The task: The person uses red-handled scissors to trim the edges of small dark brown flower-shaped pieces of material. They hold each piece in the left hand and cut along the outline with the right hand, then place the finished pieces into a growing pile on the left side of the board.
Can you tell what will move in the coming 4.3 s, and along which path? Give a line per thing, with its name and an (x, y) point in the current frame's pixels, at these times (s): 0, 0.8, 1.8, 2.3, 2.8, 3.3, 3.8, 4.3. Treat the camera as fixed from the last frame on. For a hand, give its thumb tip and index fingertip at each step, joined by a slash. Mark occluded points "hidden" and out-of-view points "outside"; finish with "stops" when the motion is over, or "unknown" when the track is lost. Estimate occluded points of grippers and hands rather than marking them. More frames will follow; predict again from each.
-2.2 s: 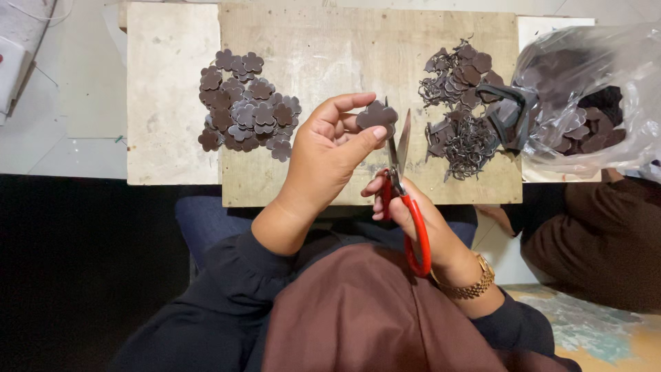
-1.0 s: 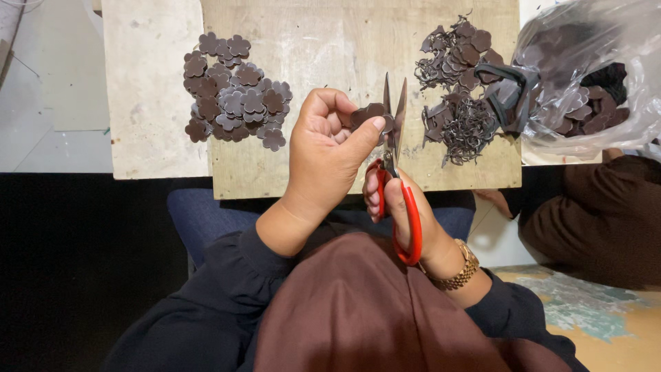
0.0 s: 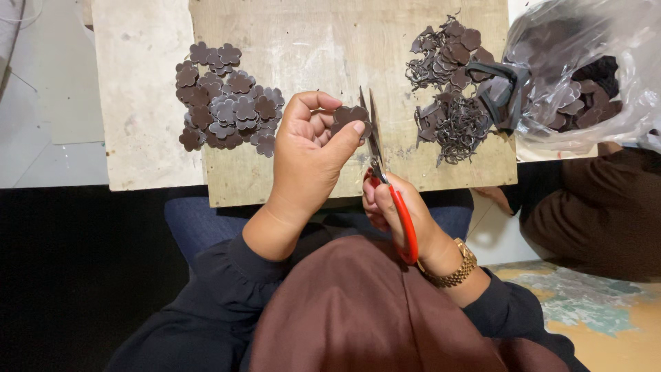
left hand: (357, 126)/(337, 102) (360, 125)/(363, 131) (354, 125)/(355, 137) (354, 130)/(352, 145) (351, 130)/(350, 144) (351, 132)/(348, 145) (348, 131)/(348, 127) (352, 139)/(352, 134)
right hand: (382, 188)/(376, 204) (385, 180)/(372, 196) (380, 185)/(372, 202) (381, 185)/(373, 201) (380, 188)/(372, 204) (377, 187)/(370, 201) (376, 188)/(368, 200) (379, 190)/(353, 185)

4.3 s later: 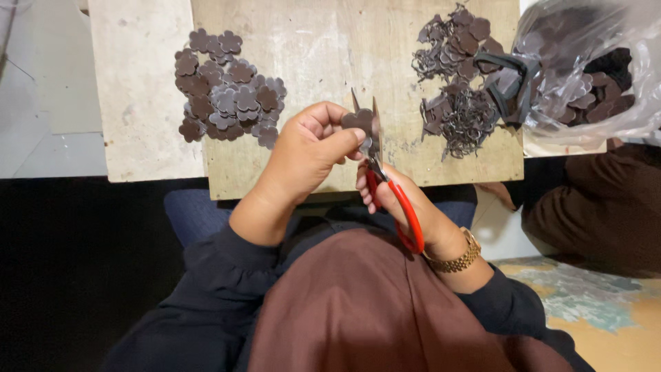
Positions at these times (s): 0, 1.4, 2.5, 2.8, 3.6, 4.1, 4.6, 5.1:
dark brown flower-shaped piece: (358, 126) (366, 131) (371, 131) (369, 130) (356, 133) (348, 129) (341, 123) (346, 130)
left hand: (356, 132)/(356, 126) (364, 132)/(367, 130) (370, 133)/(364, 140) (367, 132)/(367, 133) (356, 125)/(360, 128) (353, 123)/(353, 128) (349, 125)/(350, 121) (353, 136)/(356, 139)
right hand: (383, 184)/(356, 178) (392, 180)/(356, 160) (387, 172)/(370, 185) (386, 173)/(371, 187) (380, 180)/(374, 197) (378, 182)/(374, 200) stops

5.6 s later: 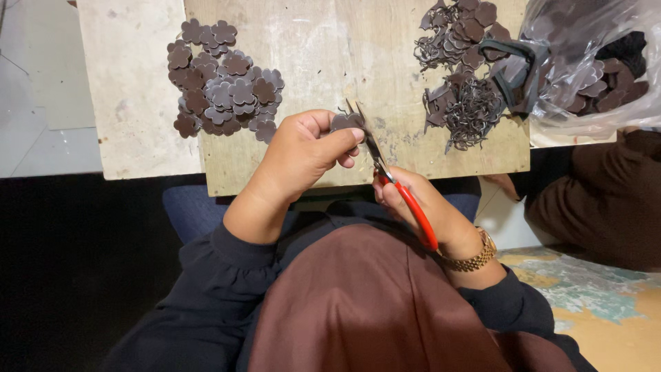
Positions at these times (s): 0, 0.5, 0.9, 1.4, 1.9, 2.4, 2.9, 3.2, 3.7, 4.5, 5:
dark brown flower-shaped piece: (347, 127) (347, 129) (347, 118) (348, 118) (347, 118) (342, 119) (344, 120) (343, 120) (343, 120) (359, 129) (361, 134)
left hand: (359, 134)/(360, 137) (357, 135)/(360, 138) (352, 129)/(354, 132) (354, 127)/(358, 129) (354, 125)/(357, 128) (349, 128)/(352, 132) (352, 129)/(353, 137) (352, 130)/(353, 137) (346, 126)/(346, 129) (360, 133)/(358, 135) (358, 125)/(352, 121)
right hand: (381, 188)/(381, 200) (384, 191)/(380, 202) (384, 180)/(371, 201) (382, 182)/(369, 199) (380, 177)/(371, 200) (379, 182)/(374, 202) (380, 186)/(372, 200) (374, 183)/(372, 199) (377, 185)/(370, 200) (388, 182)/(358, 188) (387, 185)/(359, 192)

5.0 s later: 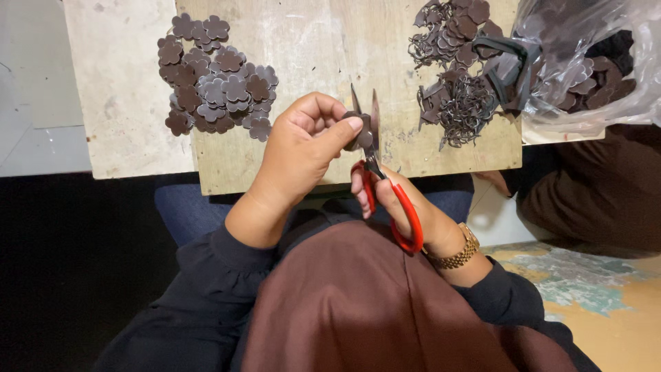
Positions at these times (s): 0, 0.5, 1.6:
right hand: (383, 182)/(354, 190) (384, 177)/(356, 189) (376, 175)/(369, 194)

